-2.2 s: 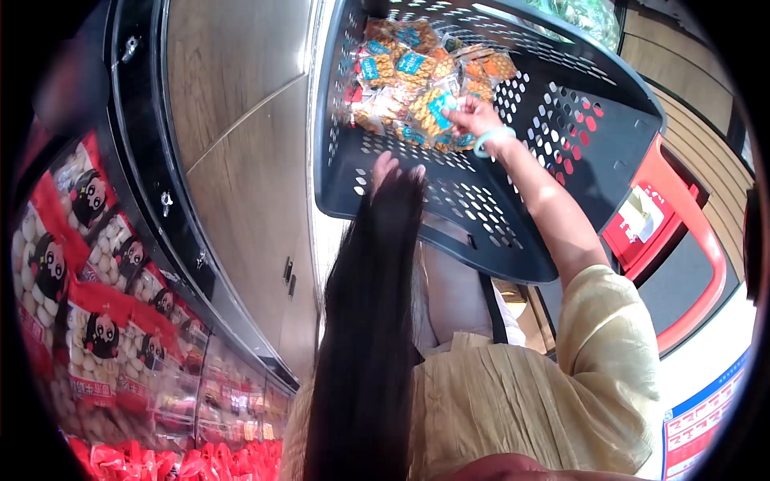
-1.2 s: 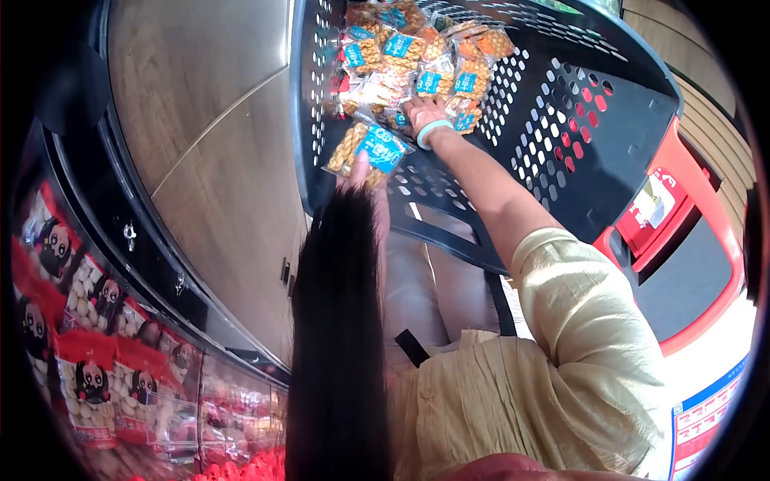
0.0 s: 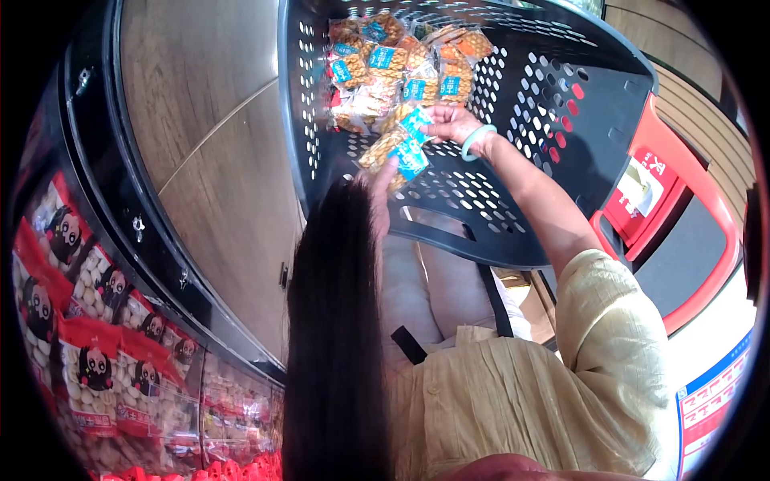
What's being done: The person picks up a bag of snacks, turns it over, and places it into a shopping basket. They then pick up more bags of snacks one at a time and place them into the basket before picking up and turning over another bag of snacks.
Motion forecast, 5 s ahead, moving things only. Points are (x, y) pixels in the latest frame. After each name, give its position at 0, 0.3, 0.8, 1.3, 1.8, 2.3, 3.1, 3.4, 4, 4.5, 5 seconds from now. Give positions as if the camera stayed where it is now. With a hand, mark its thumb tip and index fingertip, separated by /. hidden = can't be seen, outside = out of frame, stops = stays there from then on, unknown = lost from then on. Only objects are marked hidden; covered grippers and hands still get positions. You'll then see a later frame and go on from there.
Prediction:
clear snack bag with blue label: (396, 161) (388, 157) (380, 156) (393, 156) (401, 162) (402, 162) (402, 163) (401, 165) (401, 163) (387, 171) (391, 310)
clear snack bag with blue label: (408, 123) (394, 141) hidden hidden hidden hidden hidden hidden hidden hidden hidden
clear snack bag with blue label: (448, 122) (448, 122) hidden hidden hidden hidden (452, 123) (453, 121) (427, 114) (412, 134) (455, 325)
left hand: (391, 165)/(381, 152) (387, 164)/(378, 148) (381, 156)/(359, 139) (390, 160)/(374, 144) (399, 163)/(386, 144) (401, 164)/(386, 143) (397, 164)/(388, 146) (396, 167)/(384, 150) (396, 169)/(385, 147) (381, 173)/(379, 148) (377, 335)/(393, 284)
right hand: (421, 130)/(417, 120) (410, 149)/(397, 144) (429, 124)/(434, 107) (431, 131)/(431, 115) (420, 141)/(417, 132) (439, 130)/(441, 125) (458, 122)/(454, 118) (457, 121)/(454, 118) (438, 120)/(441, 113) (426, 142)/(423, 132) (459, 272)/(439, 240)

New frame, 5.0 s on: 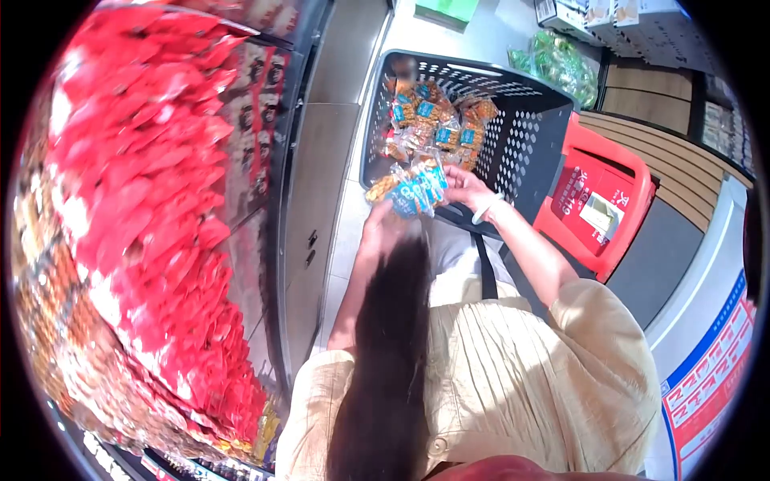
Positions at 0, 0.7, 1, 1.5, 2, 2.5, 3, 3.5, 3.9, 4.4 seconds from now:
clear snack bag with blue label: (398, 195) (293, 382) (301, 409) (295, 433) (295, 452) (280, 449) (282, 457) (278, 471) (272, 472) (269, 456)
clear snack bag with blue label: hidden (297, 374) (303, 405) (300, 430) (298, 452) (282, 447) (278, 453) (275, 469) (270, 470) (266, 452)
clear snack bag with blue label: hidden (302, 370) hidden hidden hidden (282, 446) (275, 451) (272, 467) (269, 470) (263, 450)
clear snack bag with blue label: (430, 178) (311, 332) (303, 380) (282, 418) (300, 447) (276, 458) (247, 445) (238, 440) (234, 455) (238, 465)
left hand: (388, 199)/(403, 187) (285, 394)/(287, 360) (296, 417)/(296, 393) (295, 445)/(280, 417) (297, 464)/(283, 437) (281, 457)/(267, 438) (281, 468)/(258, 439) outside/(249, 448) outside/(247, 449) (271, 468)/(247, 437)
right hand: (440, 193)/(432, 176) (301, 335)/(300, 326) (287, 377)/(292, 359) (272, 427)/(258, 407) (312, 451)/(266, 455) (297, 465)/(253, 464) (239, 462)/(222, 439) (229, 454)/(221, 437) (241, 467)/(201, 454) (263, 474)/(217, 471)

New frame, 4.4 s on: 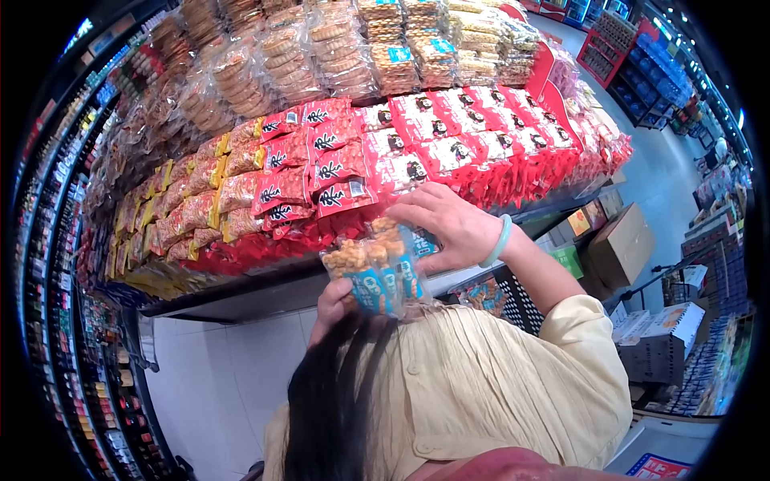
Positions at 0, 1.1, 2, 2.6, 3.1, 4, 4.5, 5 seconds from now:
clear snack bag with blue label: (359, 278) (333, 280) (333, 277) (339, 272) (337, 274) (357, 273) (355, 273) (357, 265)
clear snack bag with blue label: (385, 272) (352, 268) (354, 266) (363, 260) hidden hidden hidden hidden
clear snack bag with blue label: (404, 267) (370, 258) (371, 257) (373, 251) (369, 260) hidden hidden hidden
clear snack bag with blue label: (407, 238) (393, 47) stops
left hand: (344, 284)/(374, 251) (316, 284)/(336, 261) (318, 281)/(336, 259) (325, 275)/(338, 251) (323, 273)/(337, 251) (322, 264)/(352, 245) (312, 268)/(349, 246) (357, 278)/(373, 265)
right hand: (419, 267)/(395, 211) (393, 59)/(391, 30) (398, 63)/(376, 39) (394, 71)/(373, 41) (391, 75)/(377, 43) (381, 291)/(335, 246) (376, 294)/(338, 237) (376, 295)/(351, 230)

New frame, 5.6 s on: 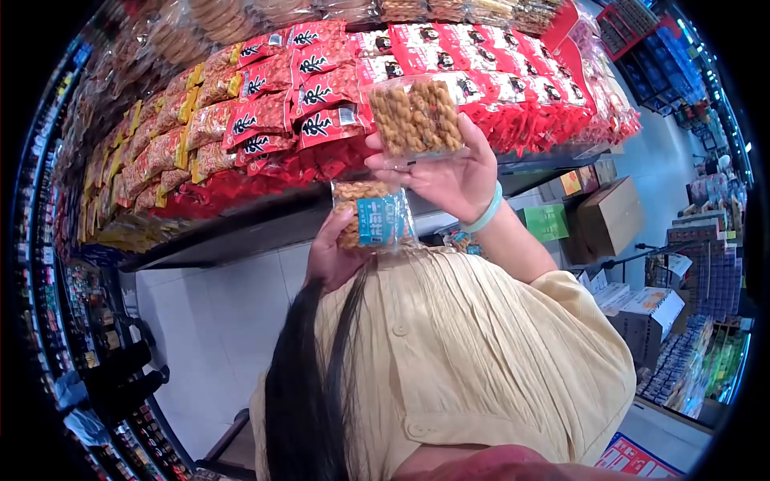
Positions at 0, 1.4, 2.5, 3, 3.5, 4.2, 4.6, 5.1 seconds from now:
clear snack bag with blue label: (416, 118) outside stops
clear snack bag with blue label: (371, 214) (354, 203) hidden (361, 208) (359, 213) (350, 216) stops
left hand: (341, 208)/(370, 194) (329, 205)/(348, 188) unknown
right hand: (463, 109)/(391, 106) outside outside outside outside outside outside (374, 232)/(331, 176)

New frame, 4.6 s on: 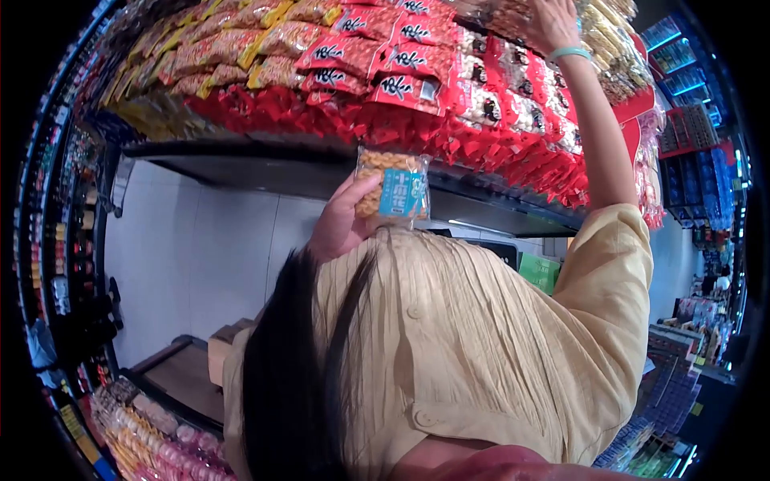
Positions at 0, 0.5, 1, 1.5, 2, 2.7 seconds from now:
clear snack bag with blue label: (392, 186) (393, 187) (403, 186) (427, 167) (555, 11) outside
clear snack bag with blue label: hidden hidden hidden (407, 197) (413, 177) (395, 173)
left hand: (371, 176)/(388, 164) (382, 176)/(398, 160) (385, 177)/(402, 157) (390, 165)/(413, 149) (386, 164)/(403, 145) (369, 167)/(383, 143)
right hand: (517, 12)/outside (418, 205)/(404, 134) (424, 213)/(411, 152) (436, 200)/(433, 128) (544, 25)/outside outside

